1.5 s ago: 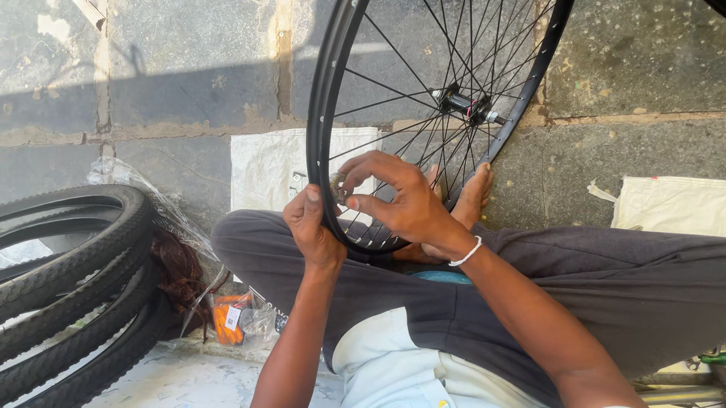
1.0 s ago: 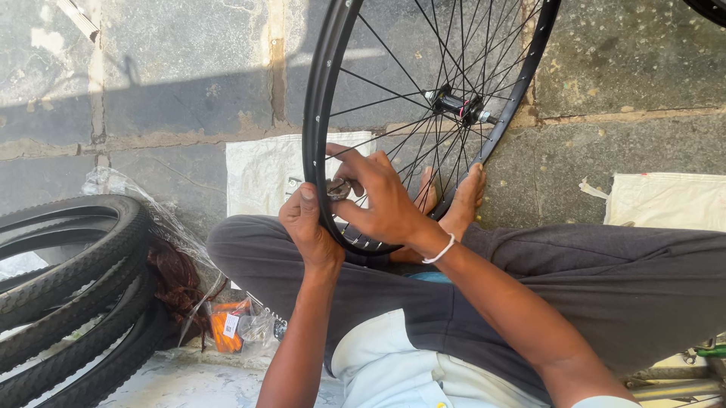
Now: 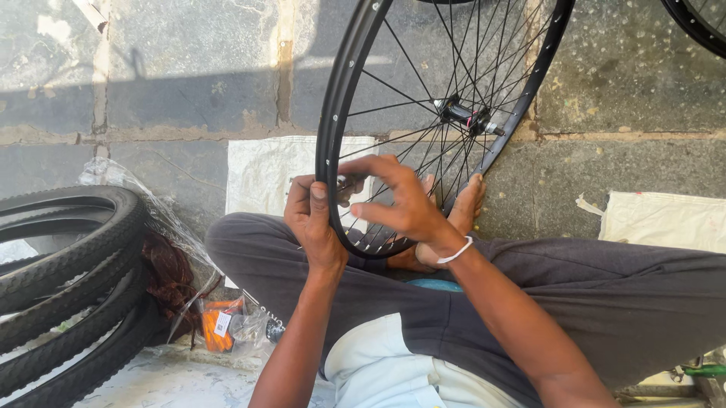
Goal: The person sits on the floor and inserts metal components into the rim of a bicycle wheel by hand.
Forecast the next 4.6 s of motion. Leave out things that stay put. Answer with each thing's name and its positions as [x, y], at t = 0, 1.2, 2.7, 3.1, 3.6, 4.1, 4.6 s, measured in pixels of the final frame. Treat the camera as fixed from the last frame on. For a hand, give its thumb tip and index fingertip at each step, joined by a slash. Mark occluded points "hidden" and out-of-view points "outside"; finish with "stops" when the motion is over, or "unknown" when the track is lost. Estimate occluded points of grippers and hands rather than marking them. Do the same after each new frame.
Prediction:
small round metal spoke wrench: [345, 186] [352, 181] [362, 194] [361, 195] [357, 190] [357, 195] [360, 198]
left hand: [316, 188]/[328, 185] [330, 189]/[345, 179] [326, 197]/[339, 194] [328, 195]/[340, 186] [327, 192]/[342, 182] [331, 190]/[342, 179] [308, 150]/[317, 165]
right hand: [352, 207]/[343, 171] [350, 199]/[359, 184] [361, 210]/[363, 180] [359, 209]/[358, 169] [367, 197]/[360, 161] [363, 206]/[363, 187] [368, 207]/[372, 195]

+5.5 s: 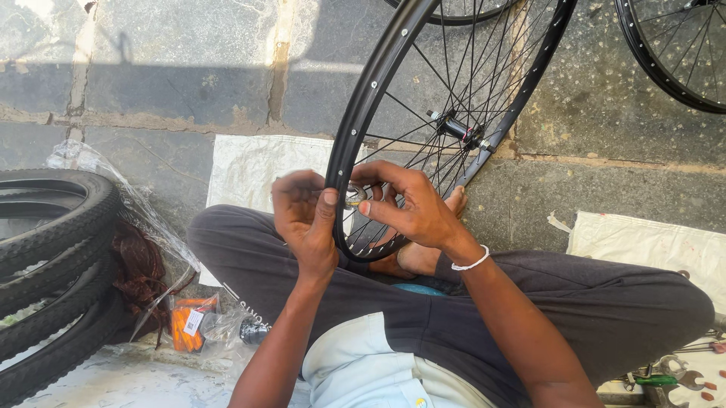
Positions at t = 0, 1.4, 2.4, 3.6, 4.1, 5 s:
black spoked bicycle wheel: [450, 127] [456, 124] [459, 127] [411, 127] [396, 125] [417, 125]
small round metal spoke wrench: [354, 198] [359, 191] [372, 186] [395, 175] [314, 178] [320, 172]
left hand: [330, 195]/[324, 184] [338, 185]/[352, 176] [341, 169]/[349, 144] [289, 174]/[305, 151] [283, 171]/[297, 168] [289, 174]/[304, 176]
right hand: [364, 212]/[355, 182] [360, 193]/[371, 181] [368, 201]/[382, 184] [397, 188]/[416, 166] [326, 191]/[316, 161] [331, 180]/[324, 158]

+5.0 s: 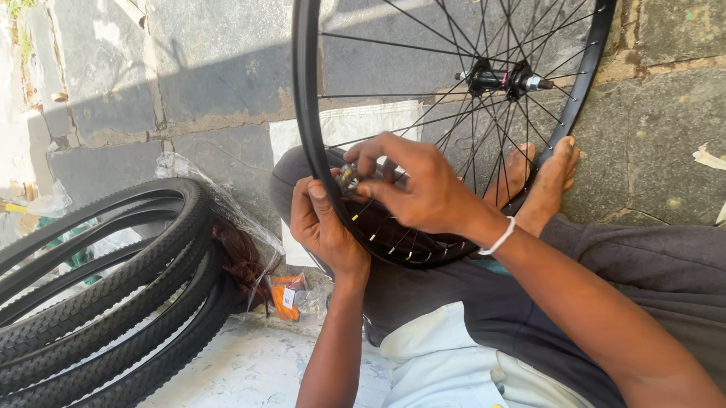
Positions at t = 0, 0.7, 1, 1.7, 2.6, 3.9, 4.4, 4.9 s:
black spoked bicycle wheel: [465, 88] [464, 89] [463, 89] [456, 96] [463, 98] [480, 91] stops
small round metal spoke wrench: [348, 178] [344, 180] [349, 178] [367, 154] [392, 213] [392, 213] [384, 204] [395, 209]
left hand: [315, 188]/[335, 181] [315, 186]/[333, 182] [317, 185]/[336, 177] [277, 145]/[329, 154] [341, 212]/[374, 173] [369, 213]/[391, 195] [365, 204]/[384, 194] [368, 202]/[384, 186]
right hand: [363, 184]/[349, 161] [362, 196]/[352, 174] [350, 183]/[355, 164] [371, 181]/[379, 160] [406, 233]/[397, 193] [402, 221]/[402, 202] [402, 216]/[391, 184] [408, 204]/[393, 189]

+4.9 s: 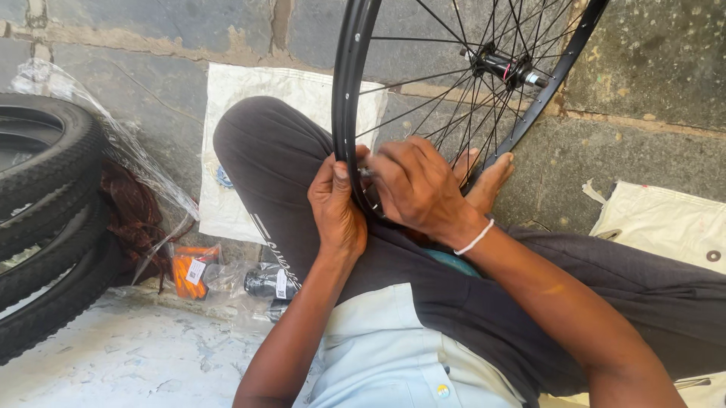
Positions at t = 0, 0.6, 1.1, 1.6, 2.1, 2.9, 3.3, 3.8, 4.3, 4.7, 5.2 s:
small round metal spoke wrench: [368, 178] [367, 166] [368, 168] [369, 165] [371, 166] [372, 162] [380, 163] [376, 163] [390, 127] [356, 143] [359, 145]
left hand: [341, 165]/[356, 154] [342, 160]/[356, 156] [340, 168]/[358, 155] [339, 166]/[357, 153] [345, 171]/[362, 156] [342, 165]/[358, 156] [346, 169]/[354, 155] [346, 163]/[350, 152] [325, 136]/[336, 138] [319, 142]/[333, 146] [322, 138]/[336, 130]
right hand: [380, 176]/[372, 156] [380, 183]/[380, 169] [382, 185]/[383, 175] [384, 185]/[377, 153] [378, 182]/[380, 159] [383, 185]/[375, 149] [387, 162]/[394, 145] [377, 182]/[376, 158] [380, 150]/[382, 120] [369, 149]/[356, 134] [364, 147]/[366, 126]

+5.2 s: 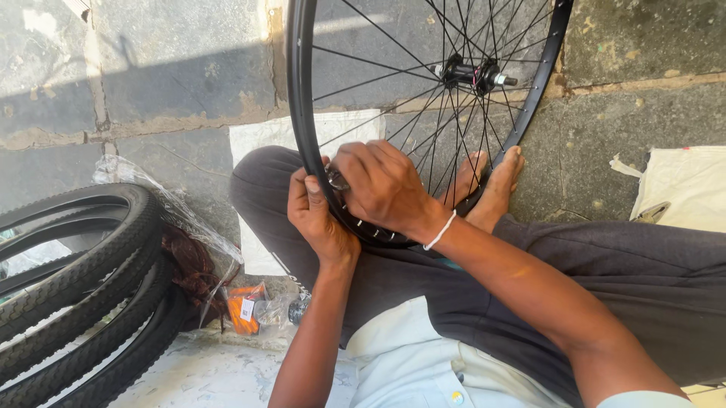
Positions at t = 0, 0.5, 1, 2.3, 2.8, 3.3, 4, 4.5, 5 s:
small round metal spoke wrench: [337, 179] [338, 175] [341, 175] [341, 170] [340, 170] [339, 171] [344, 172] [370, 152] [345, 171]
left hand: [307, 180]/[322, 168] [311, 182]/[322, 166] [312, 181]/[332, 161] [312, 179]/[333, 164] [315, 179]/[335, 164] [320, 178]/[339, 169] [321, 178]/[338, 170] [307, 168]/[338, 184] [311, 172]/[329, 172]
right hand: [344, 179]/[339, 162] [348, 186]/[350, 172] [350, 184]/[342, 164] [356, 190]/[345, 156] [353, 182]/[345, 165] [347, 183]/[340, 161] [353, 190]/[352, 165] [371, 172]/[374, 140] [354, 181]/[348, 162]

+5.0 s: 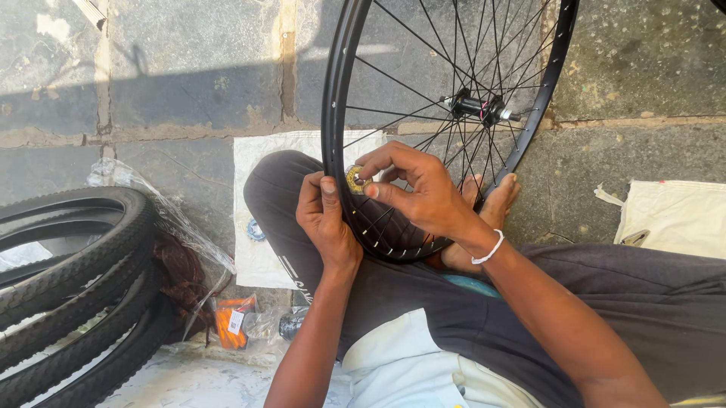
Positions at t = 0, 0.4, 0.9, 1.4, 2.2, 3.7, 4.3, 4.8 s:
small round metal spoke wrench: [358, 180] [362, 179] [359, 182] [365, 176] [364, 184] [386, 169] [362, 178] [363, 193]
left hand: [325, 180]/[339, 183] [327, 180]/[341, 172] [327, 180]/[343, 173] [333, 181]/[351, 177] [337, 178]/[356, 175] [324, 185]/[348, 166] [328, 181]/[346, 192] [331, 188]/[342, 179]
right hand: [366, 191]/[361, 173] [375, 184]/[367, 154] [368, 200]/[362, 172] [373, 186]/[369, 162] [369, 188]/[371, 176] [390, 175]/[393, 154] [371, 200]/[363, 155] [370, 200]/[362, 179]

